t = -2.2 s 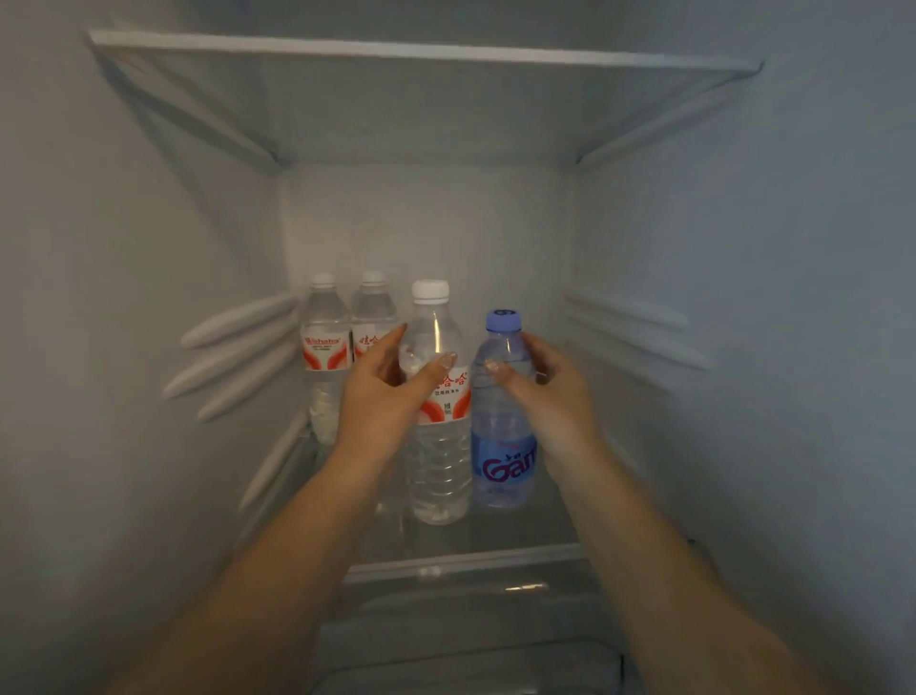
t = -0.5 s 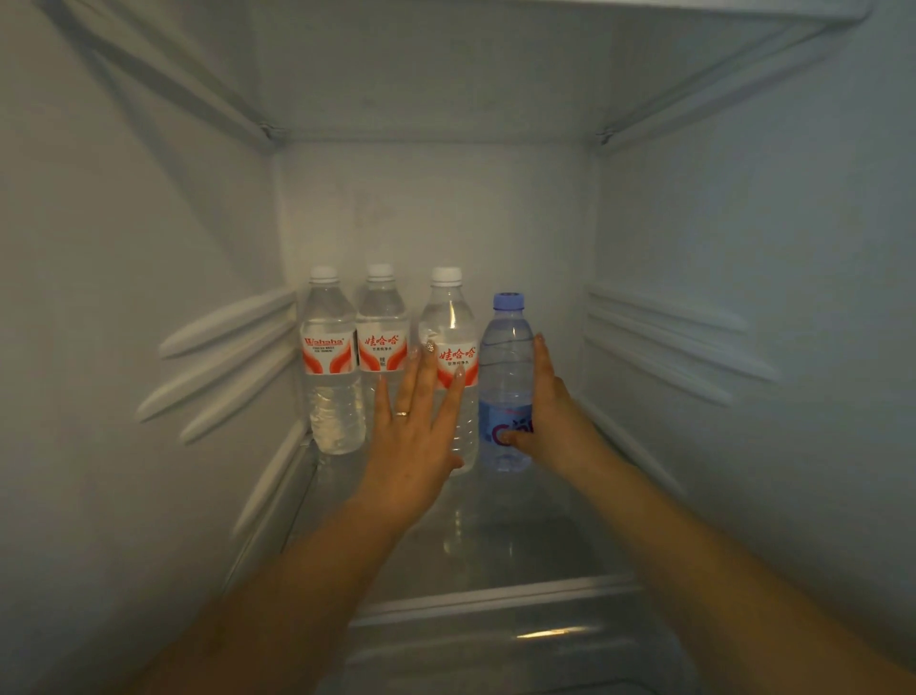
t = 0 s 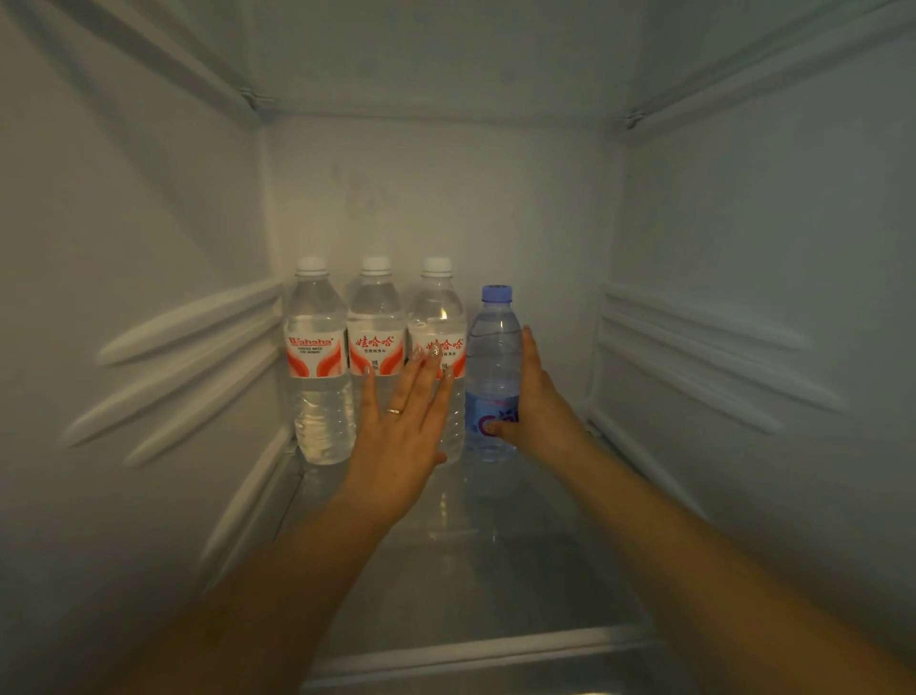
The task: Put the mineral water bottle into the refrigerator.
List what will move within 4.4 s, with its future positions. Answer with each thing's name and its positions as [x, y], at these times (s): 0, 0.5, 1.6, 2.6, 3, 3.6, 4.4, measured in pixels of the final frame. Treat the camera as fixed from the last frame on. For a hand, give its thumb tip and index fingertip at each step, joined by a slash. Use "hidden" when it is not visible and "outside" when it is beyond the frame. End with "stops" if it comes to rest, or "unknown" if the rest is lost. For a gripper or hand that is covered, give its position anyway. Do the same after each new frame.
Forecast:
clear water bottle with red and white label: [438, 361] [438, 359] [324, 472] hidden hidden hidden hidden
blue Ganten bottle with blue label: [494, 374] [494, 373] [425, 505] hidden hidden hidden hidden
left hand: [432, 468]/[435, 369] [435, 468]/[435, 371] outside unknown
right hand: [472, 415]/[515, 327] [472, 416]/[513, 320] outside unknown

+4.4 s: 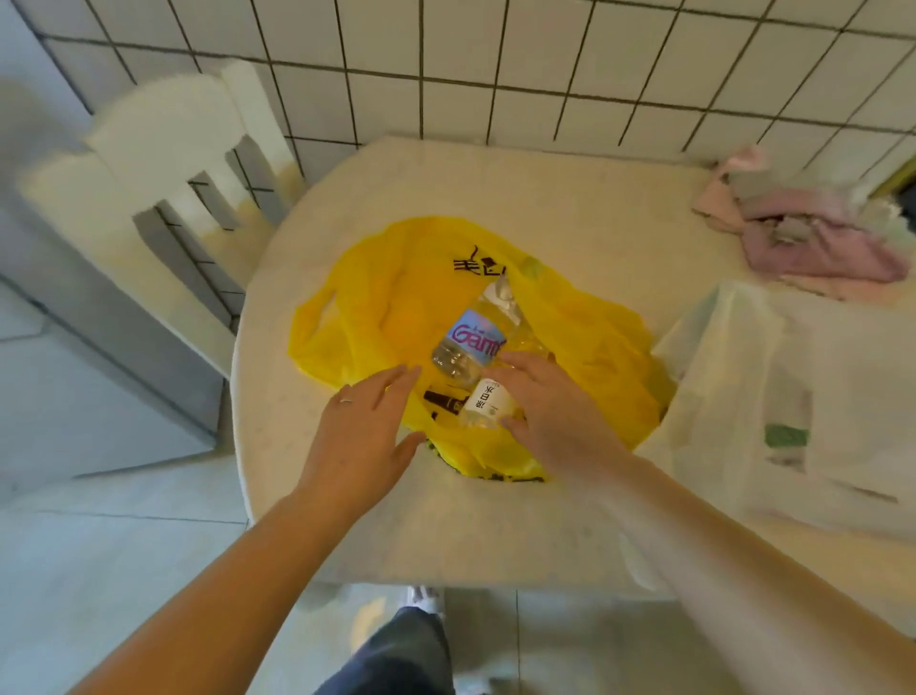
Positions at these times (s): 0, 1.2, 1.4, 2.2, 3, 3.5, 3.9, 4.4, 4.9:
clear water bottle with white label: [490, 398] [472, 418] [451, 361] [436, 349] [489, 329] [476, 329] [437, 318] [438, 328] [418, 319]
blue Ganten bottle with colorful label: [477, 334] [477, 334] [477, 334] [477, 334] [490, 317] [486, 298] [502, 303] [497, 311] [503, 294]
left hand: [420, 444]/[412, 375] [461, 447]/[438, 412] [458, 408]/[415, 363] [465, 358]/[423, 302] [518, 343]/[481, 284] [497, 350]/[469, 283] [467, 333]/[426, 273] [469, 347]/[421, 288] [454, 329]/[391, 271]
right hand: [499, 415]/[481, 357] [482, 429]/[435, 393] [448, 391]/[425, 327] [491, 366]/[491, 341] [524, 302]/[515, 284] [513, 275]/[499, 252] [505, 277]/[486, 248] [485, 319]/[492, 269] [498, 307]/[504, 236]

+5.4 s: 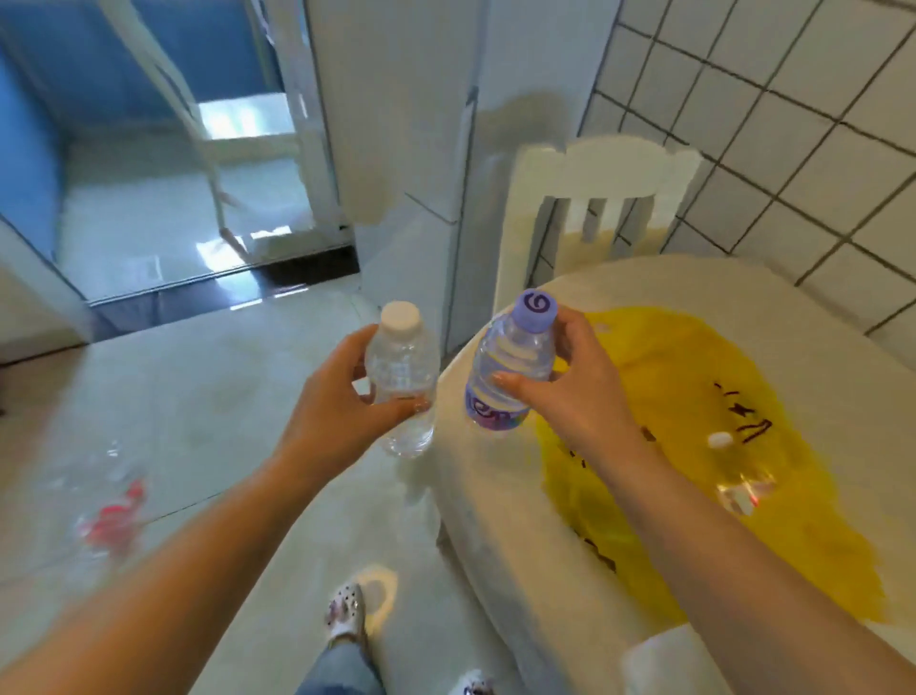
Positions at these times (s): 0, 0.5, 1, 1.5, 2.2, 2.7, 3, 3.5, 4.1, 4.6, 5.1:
clear water bottle with white label: [404, 378] [18, 367] outside [50, 83] outside outside outside outside outside outside outside
blue Ganten bottle with colorful label: [511, 364] [100, 334] [9, 236] [127, 75] outside outside outside outside outside outside outside
left hand: [428, 403]/[395, 328] [19, 380]/outside outside [59, 82]/[25, 37] outside outside outside outside outside outside outside
right hand: [486, 374]/[523, 314] [103, 340]/[141, 270] [14, 246]/[41, 194] [118, 78]/[140, 47] outside outside outside outside outside outside outside

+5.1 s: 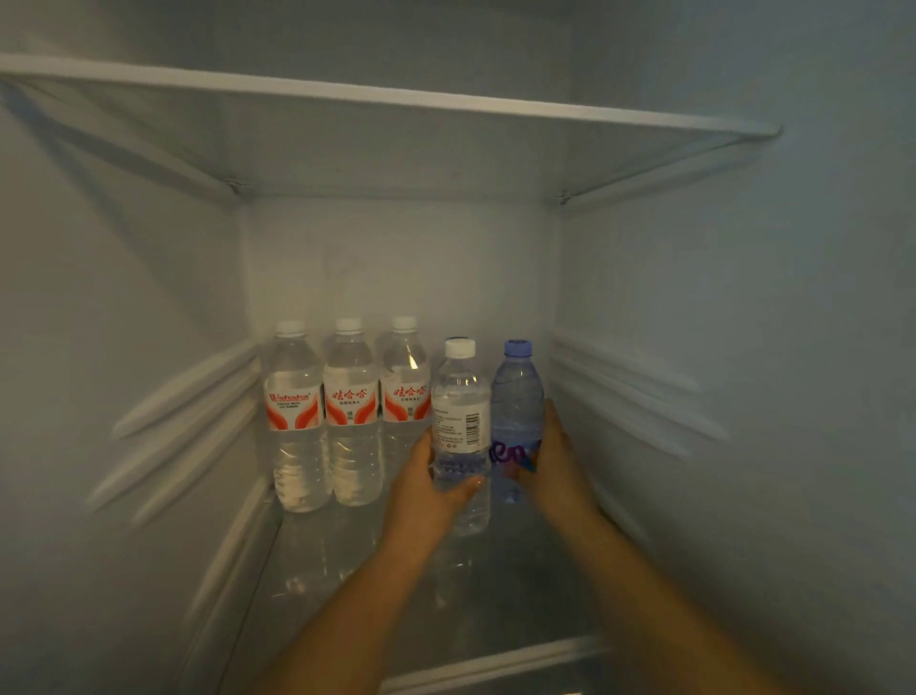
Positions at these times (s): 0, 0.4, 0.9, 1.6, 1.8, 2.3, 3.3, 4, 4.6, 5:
clear water bottle with white label: [461, 436] [460, 433] [503, 424] [540, 416] [538, 418] [536, 420] [536, 420] hidden hidden hidden
blue Ganten bottle with colorful label: [517, 418] [513, 409] [503, 385] [503, 385] [503, 385] [503, 385] [503, 385] hidden hidden hidden
left hand: [484, 479]/[452, 422] [481, 474]/[450, 420] [524, 477]/[502, 427] [551, 473]/[530, 424] [551, 488]/[535, 428] [426, 597]/[393, 499] unknown
right hand: [515, 435]/[513, 421] [490, 436]/[513, 396] [495, 460]/[506, 429] [540, 449]/[543, 419] [537, 449]/[550, 417] [465, 557]/[482, 487] unknown

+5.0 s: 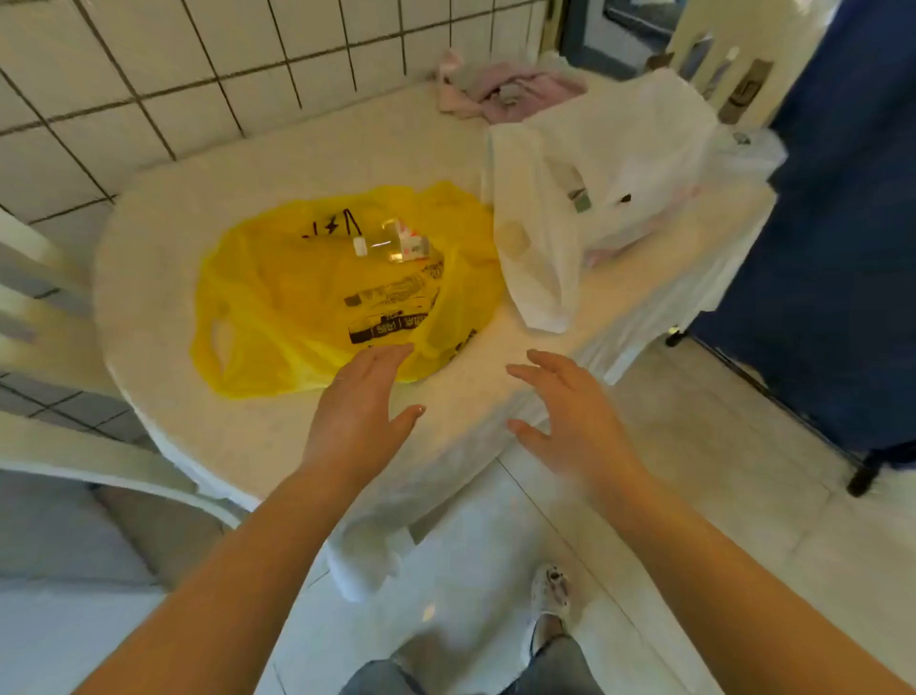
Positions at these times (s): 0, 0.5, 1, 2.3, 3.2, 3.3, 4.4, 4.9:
clear water bottle with red and white label: hidden hidden hidden [472, 268] [420, 291] [420, 291] [328, 258] [331, 242]
left hand: [422, 401]/[408, 338] [428, 314]/[389, 275] [433, 281]/[408, 271] [478, 286]/[439, 265] [438, 299]/[397, 269] [436, 300]/[396, 270] [364, 272]/[308, 239] [362, 245]/[293, 226]
right hand: [506, 416]/[506, 360] [475, 270]/[452, 233] [447, 255]/[418, 250] [480, 261]/[446, 253] [454, 260]/[439, 257] [455, 259]/[440, 257] [381, 255]/[354, 243] [398, 255]/[370, 227]

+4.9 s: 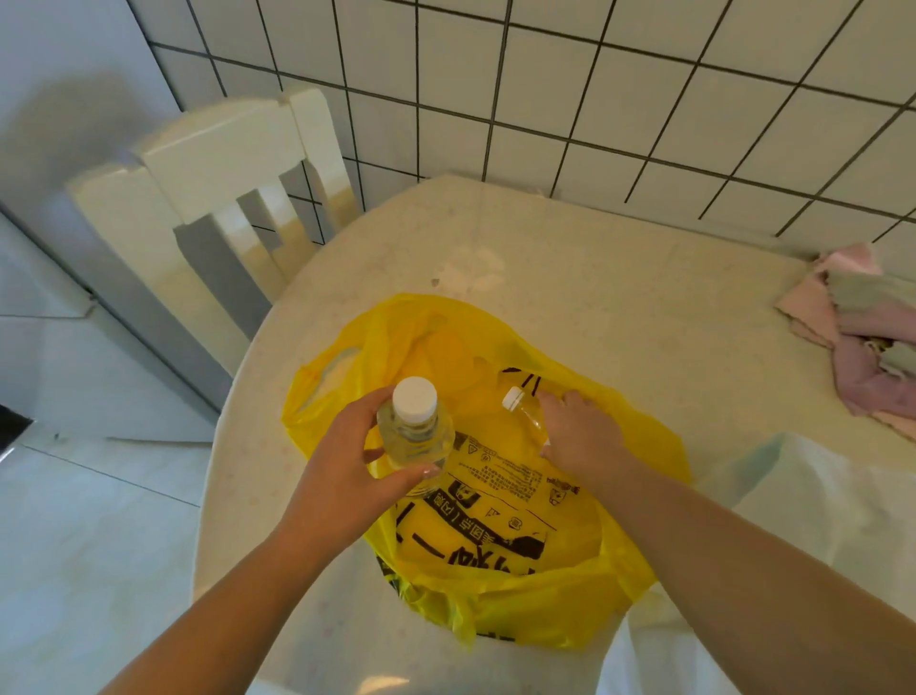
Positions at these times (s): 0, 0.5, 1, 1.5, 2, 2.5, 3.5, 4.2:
clear water bottle with red and white label: [417, 434] [421, 415] [402, 423] outside hidden hidden outside outside
clear water bottle with red and white label: [541, 423] [519, 380] [505, 389] [216, 536] outside hidden outside outside
left hand: [439, 470]/[404, 382] [447, 448]/[414, 362] [435, 452]/[397, 369] outside unknown
right hand: [535, 445]/[540, 391] [501, 400]/[518, 321] [481, 415]/[507, 335] [191, 650]/[128, 519] unknown

